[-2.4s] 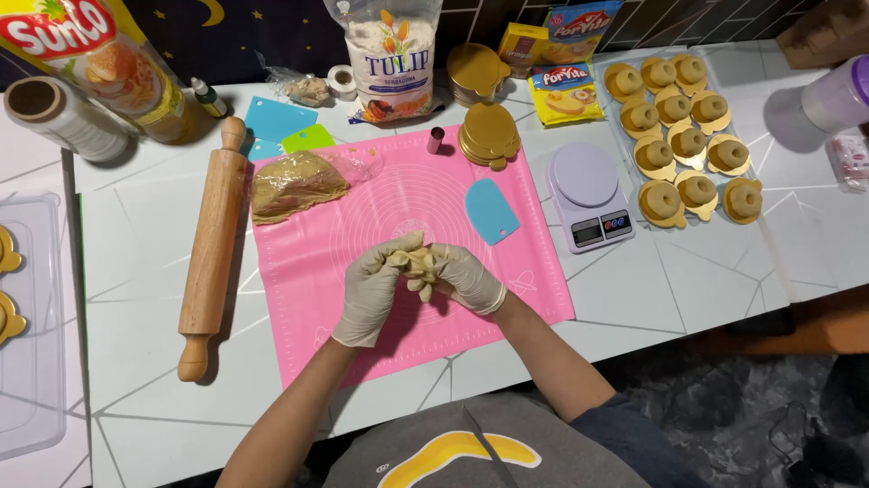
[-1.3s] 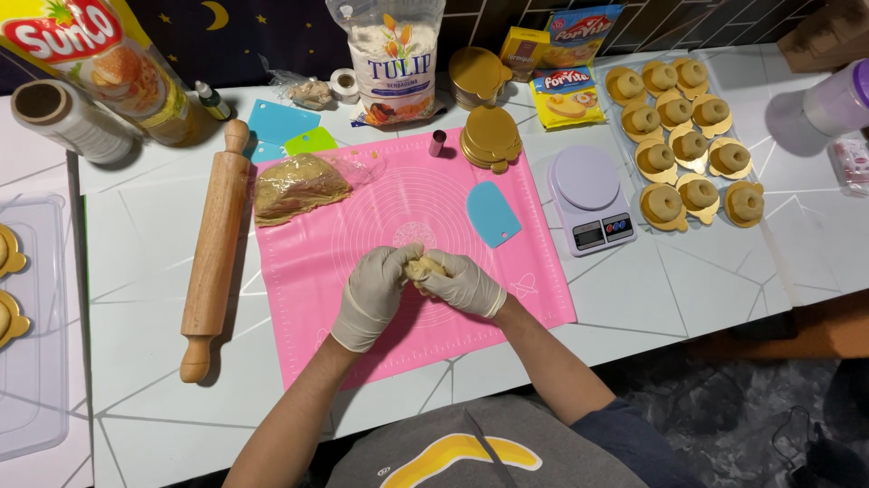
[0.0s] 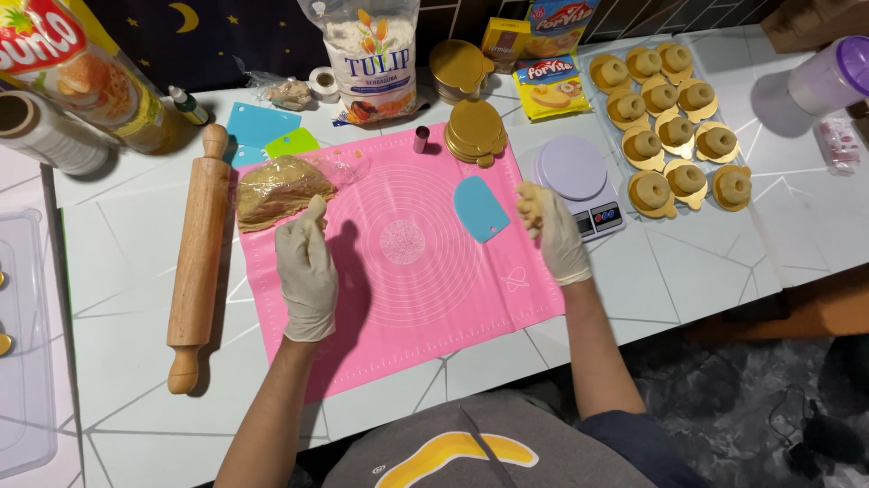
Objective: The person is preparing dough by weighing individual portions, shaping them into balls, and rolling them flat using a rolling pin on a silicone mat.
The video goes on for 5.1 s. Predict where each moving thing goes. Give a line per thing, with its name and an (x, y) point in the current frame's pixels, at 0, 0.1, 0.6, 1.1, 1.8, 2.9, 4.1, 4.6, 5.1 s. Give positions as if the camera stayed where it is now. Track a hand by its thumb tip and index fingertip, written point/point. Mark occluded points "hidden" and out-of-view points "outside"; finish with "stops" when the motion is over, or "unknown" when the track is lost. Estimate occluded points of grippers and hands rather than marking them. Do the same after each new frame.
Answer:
dough portion: (530, 206) (559, 184) (623, 137) (580, 169) (580, 169) (519, 183) (328, 240) stops
left hand: (309, 225)/(320, 204) (321, 224)/(308, 199) (341, 223)/(315, 204) (316, 218)/(291, 197) (279, 223)/(260, 228) (359, 240)/(381, 251) (343, 223)/(350, 221) (335, 225)/(347, 220) (338, 228)/(348, 219)
right hand: (545, 189)/(523, 195) (565, 186)/(552, 171) (608, 147)/(634, 135) (522, 200)/(510, 186) (412, 284)/(403, 282) (508, 189)/(521, 167) (617, 240)/(609, 215) (616, 238)/(598, 216) (611, 244)/(595, 218)

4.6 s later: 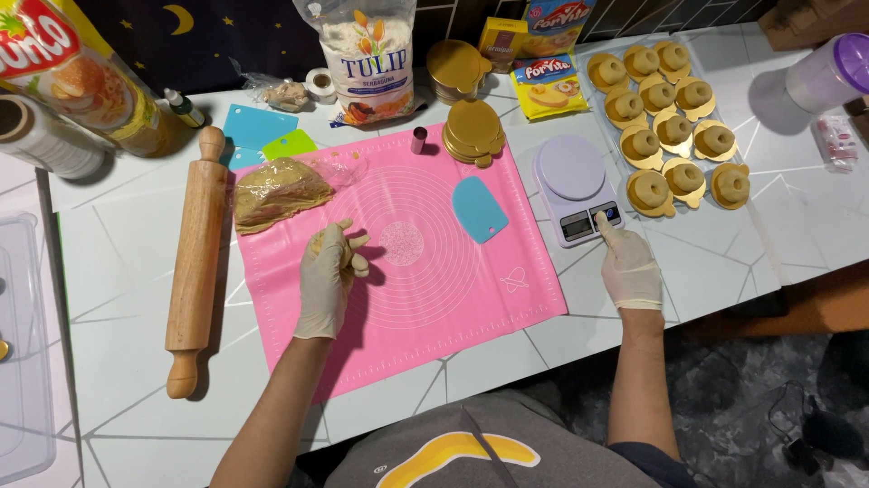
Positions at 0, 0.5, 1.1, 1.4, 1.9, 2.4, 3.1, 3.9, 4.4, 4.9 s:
dough portion: (323, 243) (323, 244) (330, 242) (356, 244) (388, 263) (397, 252) (413, 260) (421, 263) (485, 231) (568, 152)
small dough scrap: hidden hidden hidden hidden hidden hidden hidden hidden (320, 227) (238, 209)
left hand: (335, 229)/(347, 223) (338, 231)/(348, 222) (348, 240)/(343, 222) (367, 238)/(374, 231) (406, 257)/(401, 252) (402, 259)/(391, 234) (403, 261)/(399, 251) (395, 266)/(401, 265) (320, 218)/(322, 224) (279, 220)/(240, 198)
right hand: (617, 238)/(599, 216) (612, 245)/(596, 218) (535, 256)/(548, 237) (427, 278)/(418, 254) (389, 287)/(386, 247) (411, 294)/(413, 225) (399, 269)/(408, 254) (403, 275)/(401, 269) (486, 208)/(484, 229) (551, 163)/(563, 148)

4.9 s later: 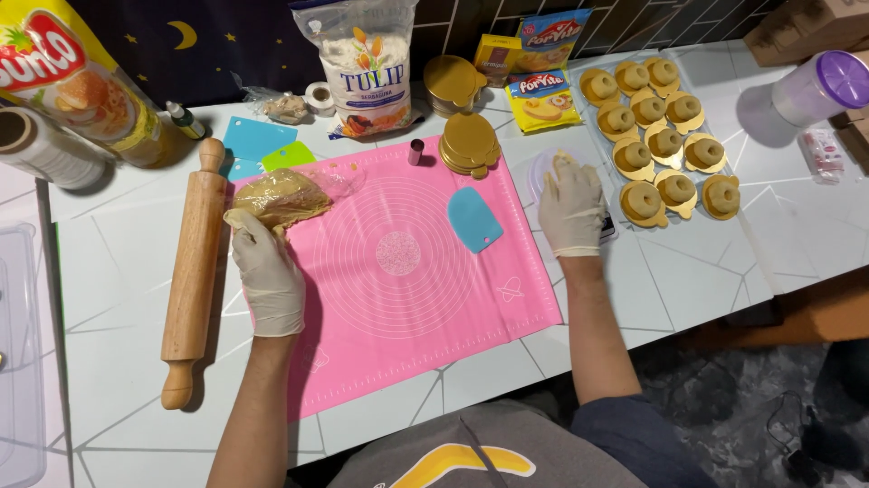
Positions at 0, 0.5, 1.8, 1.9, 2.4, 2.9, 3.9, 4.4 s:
small dough scrap: (236, 218) (281, 225) (347, 250) (388, 264) (395, 271) (308, 237) (291, 224) (297, 223)
left hand: (277, 229)/(238, 207) (287, 230)/(287, 231) (356, 252)/(338, 255) (397, 276)/(384, 270) (403, 271)/(393, 270) (316, 231)/(302, 229) (296, 235)/(293, 221) (299, 244)/(304, 225)
right hand: (545, 173)/(556, 158) (392, 312)/(387, 301) (398, 279)/(400, 253) (395, 283)/(392, 254) (398, 281)/(398, 261) (487, 205)/(491, 186) (424, 279)/(405, 276) (502, 200)/(506, 176)

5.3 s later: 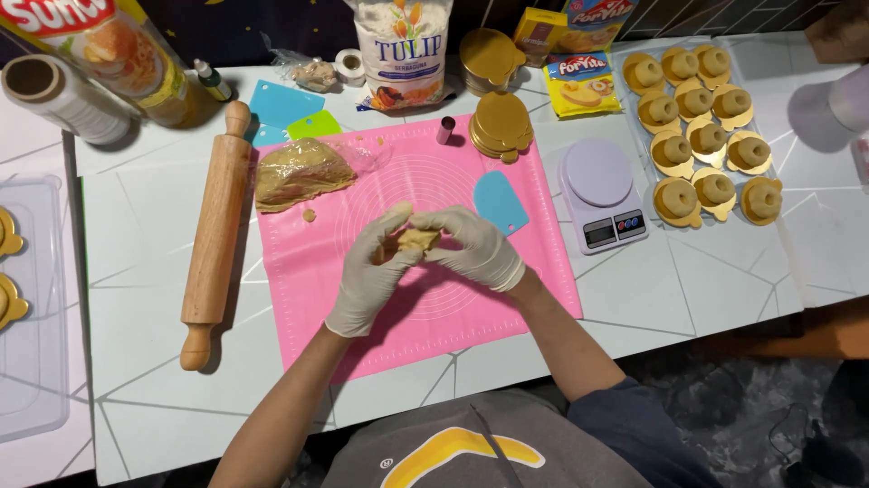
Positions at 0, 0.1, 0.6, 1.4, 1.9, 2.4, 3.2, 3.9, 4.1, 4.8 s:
dough portion: (417, 240) (411, 244) (413, 244) (459, 211) (423, 232) (420, 233) (416, 234) (416, 239) stops
left hand: (420, 249)/(404, 215) (423, 249)/(412, 234) (414, 244)/(408, 236) (299, 208)/(297, 202) (305, 205)/(302, 199) (401, 239)/(399, 211) (420, 244)/(407, 207) (330, 219)/(327, 190) (267, 265)/(191, 257) (249, 290)/(185, 276)
right hand: (412, 256)/(418, 221) (397, 258)/(401, 235) (397, 268)/(405, 236) (467, 204)/(458, 187) (425, 242)/(416, 201) (442, 217)/(429, 178) (418, 240)/(416, 221) (433, 245)/(417, 213) (433, 255)/(431, 216) (493, 216)/(524, 167)

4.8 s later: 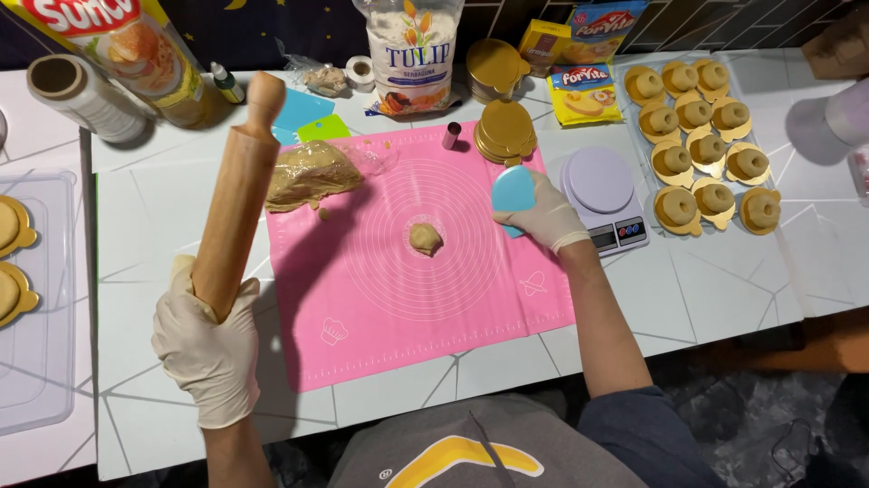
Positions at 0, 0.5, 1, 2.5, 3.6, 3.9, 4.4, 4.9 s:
wooden rolling pin: (234, 221) (372, 266) (411, 235) (404, 251) (406, 262) (402, 253) (406, 273) (407, 285)
rounded blue dough scraper: (513, 198) (505, 142) stops
left hand: (252, 282)/(190, 266) (359, 304)/(329, 256) (393, 270)/(386, 220) (380, 237)/(370, 241) (386, 251)/(375, 254) (378, 225)/(368, 229) (393, 266)/(387, 216) (403, 293)/(387, 243)
right hand: (492, 216)/(524, 170) (498, 137)/(518, 118) (445, 209)/(441, 203) (455, 220)/(444, 204) (458, 233)/(451, 210) (458, 211)/(453, 191) (461, 252)/(456, 219) (458, 277)/(455, 243)

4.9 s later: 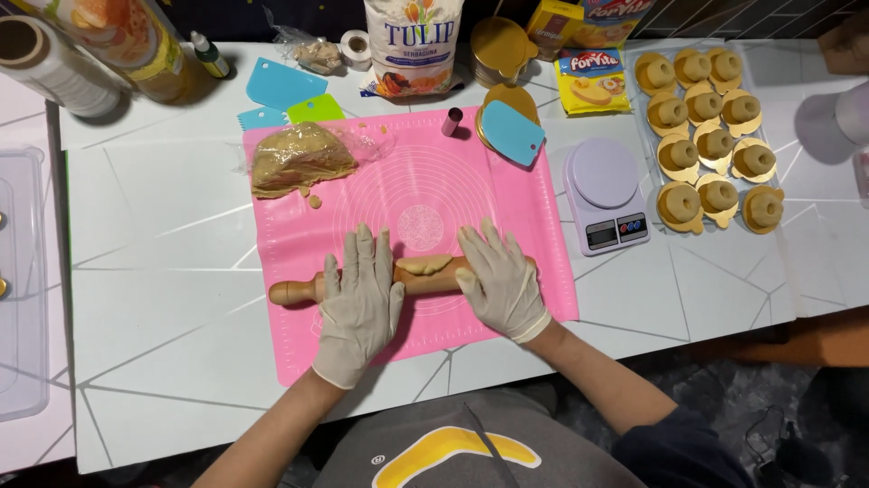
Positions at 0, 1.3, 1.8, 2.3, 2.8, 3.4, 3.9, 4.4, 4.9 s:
dough portion: (425, 264) (414, 245) stops
wooden rolling pin: (405, 279) (403, 284) (408, 289) (383, 219) (386, 227) (384, 209) (384, 214) (378, 188) (379, 178)
left hand: (400, 286)/(384, 234) (407, 223)/(408, 221) (384, 299)/(367, 266) (363, 191)/(330, 134) (375, 217)/(350, 162) (375, 189)/(348, 135) (382, 220)/(357, 163) (385, 215)/(372, 157) (388, 208)/(377, 147)
right hand: (458, 272)/(456, 235) (432, 283)/(443, 229) (446, 319)/(448, 263) (423, 158)/(426, 151) (432, 194)/(427, 180) (433, 165)/(435, 159) (437, 198)/(453, 198) (428, 149)/(443, 153) (444, 181)/(445, 134)

